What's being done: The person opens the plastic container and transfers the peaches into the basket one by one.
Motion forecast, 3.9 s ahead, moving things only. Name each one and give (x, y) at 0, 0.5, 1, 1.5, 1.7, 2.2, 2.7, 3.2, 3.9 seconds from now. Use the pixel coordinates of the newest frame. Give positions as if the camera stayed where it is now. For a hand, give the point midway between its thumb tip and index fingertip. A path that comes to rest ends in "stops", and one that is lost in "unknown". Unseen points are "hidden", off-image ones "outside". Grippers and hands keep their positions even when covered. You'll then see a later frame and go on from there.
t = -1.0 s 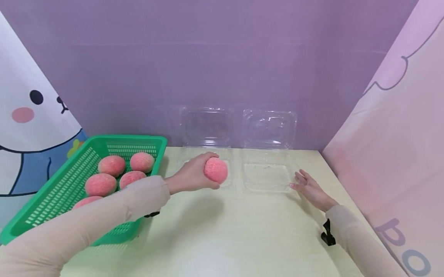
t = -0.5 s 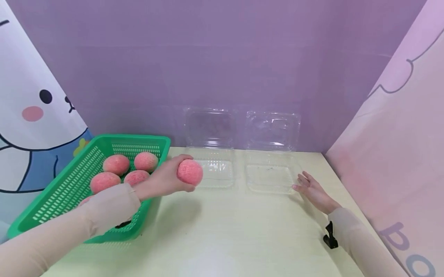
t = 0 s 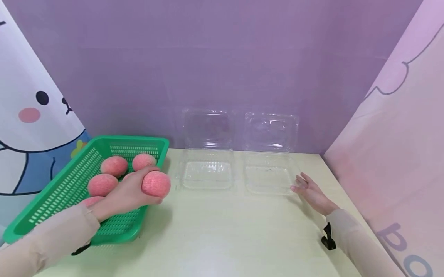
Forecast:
pink peach: (157, 185) (137, 187) (127, 199) (127, 207) (127, 207) (130, 208) (129, 210) (129, 208) hidden
left hand: (162, 189) (145, 190) (133, 203) (132, 211) stops

